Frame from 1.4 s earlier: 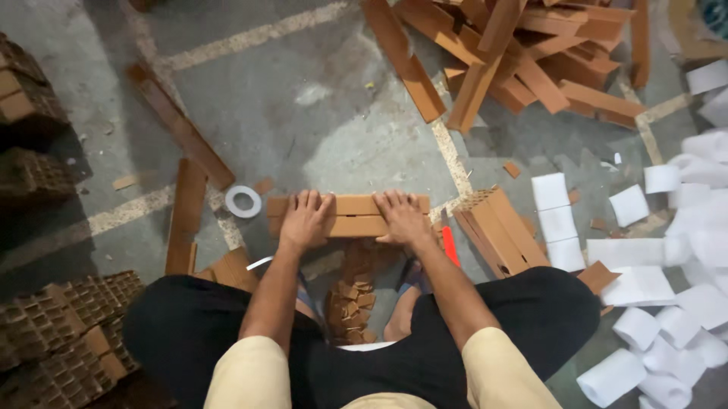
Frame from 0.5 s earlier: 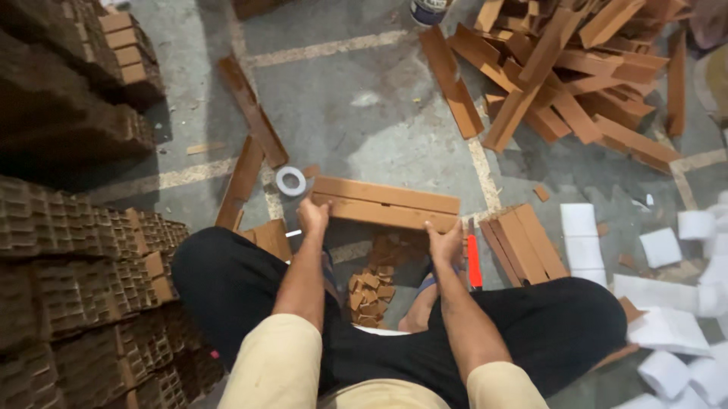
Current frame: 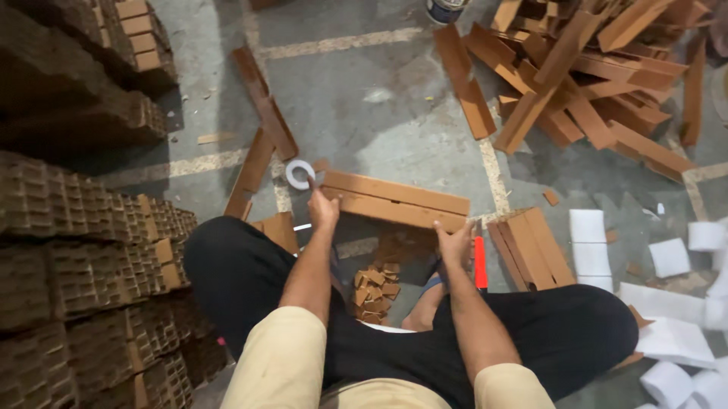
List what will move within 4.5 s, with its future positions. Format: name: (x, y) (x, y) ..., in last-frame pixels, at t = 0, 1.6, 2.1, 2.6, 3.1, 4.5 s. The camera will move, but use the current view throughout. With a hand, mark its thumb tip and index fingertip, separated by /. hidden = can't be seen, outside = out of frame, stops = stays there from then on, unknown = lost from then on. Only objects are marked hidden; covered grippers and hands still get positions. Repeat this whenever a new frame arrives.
stack of brown cardboard angle strips: (394, 202) (386, 209) (391, 228) (397, 226) stops
left hand: (338, 198)/(312, 183) (365, 221)/(355, 199) (376, 246)/(385, 206) (383, 244)/(392, 203) (389, 234)/(393, 198) (318, 184)/(291, 167)
right hand: (435, 223)/(474, 219) (402, 239)/(413, 194) (404, 251)/(414, 207) (407, 250)/(418, 203) (404, 242)/(412, 197) (401, 252)/(408, 205)

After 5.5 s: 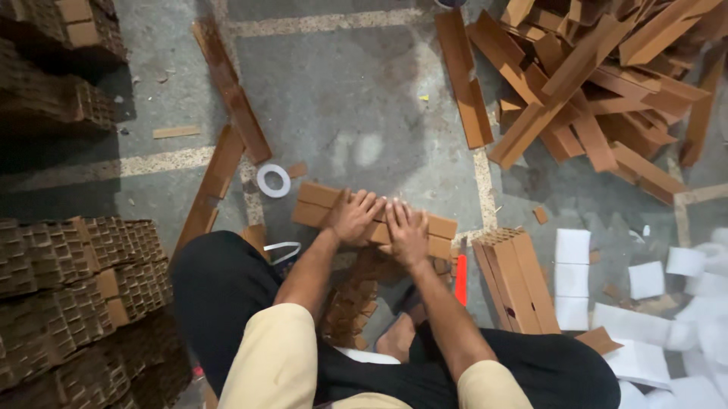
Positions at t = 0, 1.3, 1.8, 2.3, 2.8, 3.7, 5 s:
left hand: (366, 242)/(381, 198) (364, 245)/(374, 196) (368, 248)/(376, 197) (366, 255)/(374, 205) (384, 235)/(367, 199) (324, 206)/(305, 186) (360, 230)/(354, 199)
right hand: (381, 248)/(388, 205) (374, 236)/(395, 209) (393, 256)/(411, 205) (389, 259)/(402, 212) stops

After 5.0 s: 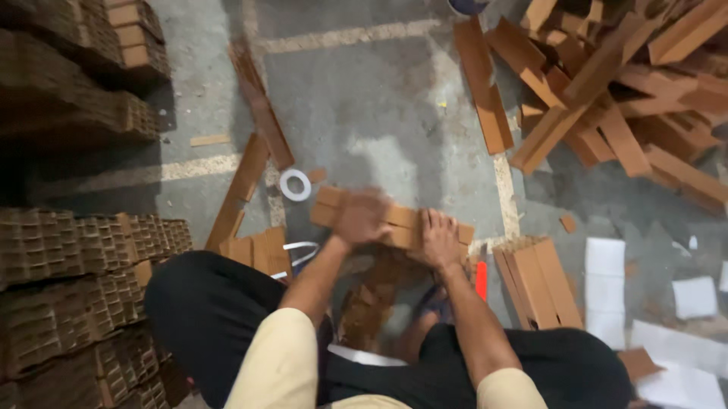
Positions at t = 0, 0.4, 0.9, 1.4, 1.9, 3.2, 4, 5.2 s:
left hand: (386, 229)/(381, 199) (382, 240)/(375, 211) (341, 202)/(332, 192) (350, 208)/(341, 201) (350, 246)/(370, 204) (370, 234)/(372, 200) (387, 202)/(372, 201) (378, 221)/(370, 195)
right hand: (411, 254)/(426, 212) (403, 257)/(420, 215) (400, 258)/(414, 213) (400, 257)/(416, 214) (400, 257)/(418, 214) (420, 258)/(439, 214) (401, 258)/(413, 211) (401, 247)/(412, 207)

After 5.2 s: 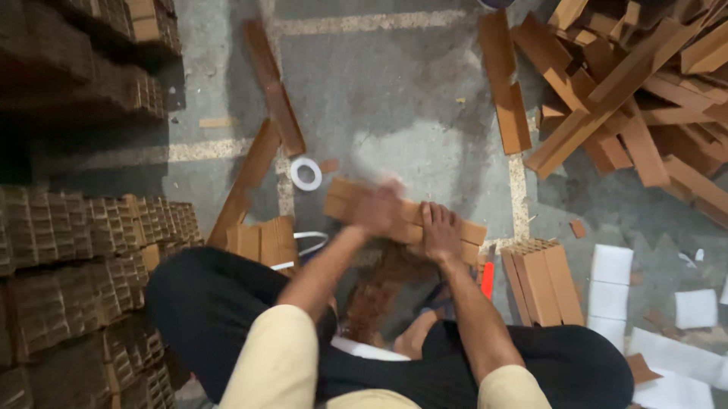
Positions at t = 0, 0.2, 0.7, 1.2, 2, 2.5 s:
stack of brown cardboard angle strips: (404, 220) (403, 218) (403, 221) (384, 266) stops
left hand: (390, 215)/(383, 187) (365, 225)/(356, 197) (377, 227)/(373, 196) (413, 161)/(410, 109) (492, 273)/(494, 214) (484, 265)/(496, 216)
right hand: (410, 243)/(425, 202) (406, 249)/(426, 203) (409, 244)/(428, 197) (454, 234)/(412, 188) (491, 313)/(465, 243) (493, 298)/(483, 236)

